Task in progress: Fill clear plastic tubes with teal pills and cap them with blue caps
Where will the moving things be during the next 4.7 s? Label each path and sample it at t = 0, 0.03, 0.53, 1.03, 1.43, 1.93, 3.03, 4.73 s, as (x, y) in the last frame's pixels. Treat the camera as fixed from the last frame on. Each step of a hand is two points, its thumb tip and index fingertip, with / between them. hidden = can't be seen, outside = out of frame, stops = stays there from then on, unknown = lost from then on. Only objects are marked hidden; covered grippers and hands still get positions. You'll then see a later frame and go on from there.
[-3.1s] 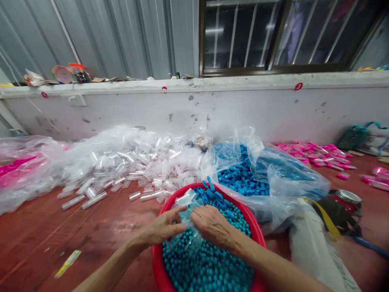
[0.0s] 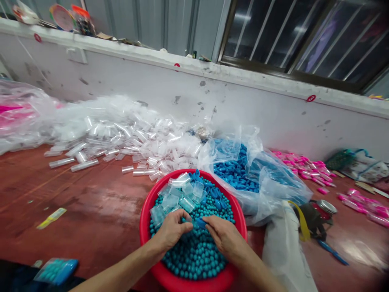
clear plastic tube: (189, 226) (190, 227) (190, 215) (189, 218) (188, 221) (187, 223) (139, 212) (76, 222)
blue cap: (200, 222) (203, 224) (196, 209) (192, 214) (192, 215) (189, 215) (146, 208) (88, 222)
left hand: (193, 226)/(191, 223) (193, 226)/(192, 223) (196, 213)/(193, 209) unknown
right hand: (206, 226)/(198, 224) (207, 225)/(200, 223) (202, 211)/(200, 217) (202, 214)/(200, 217) (199, 218)/(196, 223) (200, 213)/(196, 197) (192, 230)/(190, 214) (215, 200)/(210, 194)

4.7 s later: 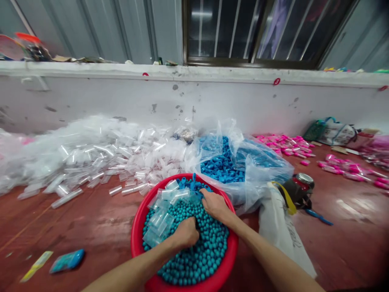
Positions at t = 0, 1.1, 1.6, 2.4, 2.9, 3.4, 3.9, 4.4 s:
clear plastic tube: hidden hidden hidden (187, 228) (183, 230) (180, 230) stops
blue cap: hidden (190, 208) (190, 212) (190, 218) (186, 220) (184, 220) (180, 219) (179, 218)
right hand: (205, 199)/(200, 194) (200, 212)/(193, 206) unknown

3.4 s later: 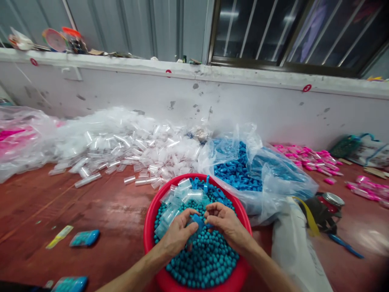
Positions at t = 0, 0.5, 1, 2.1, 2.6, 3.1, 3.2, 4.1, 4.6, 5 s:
clear plastic tube: (193, 230) (190, 227) (191, 229) (117, 214) stops
blue cap: (197, 221) (193, 219) (191, 218) (112, 211) stops
clear plastic tube: hidden hidden hidden hidden hidden (204, 224) (204, 221) (202, 219) (197, 218) (195, 221)
blue cap: hidden hidden hidden hidden hidden hidden (215, 198) (208, 207) (203, 207) (199, 212)
left hand: (202, 223)/(200, 217) (196, 222)/(195, 218) (194, 222)/(195, 213) (183, 214)/(182, 201) (202, 240)/(201, 233) (213, 215)/(211, 216) (211, 215)/(210, 214) (209, 212)/(207, 217) (202, 212)/(202, 210) (201, 214)/(199, 207)
right hand: (205, 216)/(205, 208) (201, 213)/(201, 201) (183, 250)/(191, 211) (205, 206)/(203, 203) (217, 195)/(215, 191) (212, 201)/(210, 200) (214, 201)/(210, 197) (212, 208)/(205, 207) (210, 210)/(203, 203) (203, 215)/(197, 217)

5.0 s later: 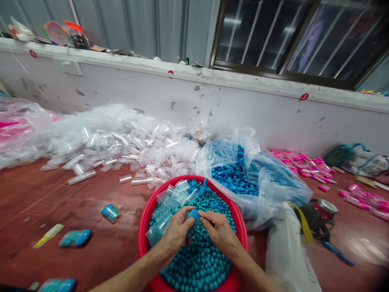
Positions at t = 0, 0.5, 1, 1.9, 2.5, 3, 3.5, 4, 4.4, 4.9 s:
clear plastic tube: (191, 224) (190, 227) (190, 230) (117, 220) stops
blue cap: (195, 215) (193, 219) (190, 218) (125, 216) stops
clear plastic tube: hidden hidden hidden (169, 247) (184, 231) (198, 230) (196, 230) (185, 234) (185, 240) (182, 238)
blue cap: hidden hidden hidden hidden hidden hidden (211, 200) (206, 209) (202, 217) (195, 229)
left hand: (198, 217)/(196, 210) (196, 220)/(195, 214) (194, 220)/(195, 214) (122, 205)/(120, 195) (183, 241)/(185, 244) (205, 233)/(201, 233) (200, 227)/(198, 226) (196, 226)/(192, 232) (196, 233)/(194, 233) (193, 231)/(190, 229)
right hand: (200, 218)/(193, 220) (201, 216)/(198, 202) (182, 248)/(186, 211) (176, 253)/(169, 239) (196, 235)/(196, 240) (207, 228)/(200, 223) (210, 206)/(207, 201) (209, 217)/(204, 217) (206, 211)/(200, 204) (209, 214)/(212, 221)

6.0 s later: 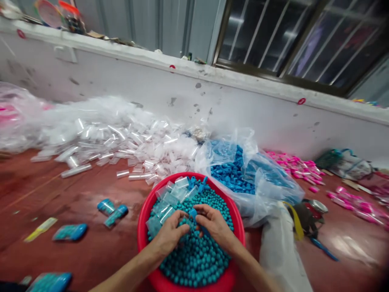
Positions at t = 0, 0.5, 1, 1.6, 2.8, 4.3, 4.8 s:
clear plastic tube: (185, 225) (185, 228) (182, 229) (186, 228) (77, 221) stops
blue cap: (193, 214) (188, 217) (184, 220) (187, 216) (92, 218) stops
clear plastic tube: hidden hidden hidden hidden (183, 224) (187, 232) (187, 233)
left hand: (192, 225)/(190, 221) (191, 226)/(191, 213) (189, 222)/(188, 217) (191, 221)/(191, 206) (158, 218)/(160, 207) (194, 226)/(190, 228) (195, 226)/(189, 232)
right hand: (193, 220)/(188, 209) (193, 218)/(186, 217) (192, 229)/(187, 234) (181, 253)/(188, 208) (185, 230)/(184, 226) (211, 203)/(206, 204) (208, 213)/(208, 214)

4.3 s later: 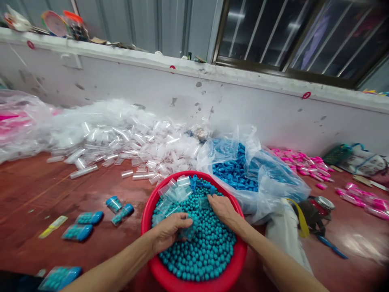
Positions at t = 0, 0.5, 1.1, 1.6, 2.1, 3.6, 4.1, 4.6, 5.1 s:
clear plastic tube: (188, 228) (189, 229) (187, 227) (189, 227) (186, 230) (116, 224) stops
blue cap: hidden hidden (200, 214) (193, 219) (190, 222) hidden (128, 218) stops
clear plastic tube: hidden hidden hidden hidden hidden hidden (194, 213) (196, 218) (198, 223)
left hand: (195, 222)/(192, 225) (197, 222)/(191, 228) (194, 220)/(191, 223) (196, 220)/(194, 212) (193, 225)/(192, 219) unknown
right hand: (213, 201)/(209, 202) (210, 210)/(210, 211) (205, 219)/(200, 220) (199, 220)/(193, 222) (197, 222)/(195, 210) (208, 208)/(206, 204) (197, 214)/(194, 213) (203, 187)/(197, 186) (210, 203)/(208, 201)

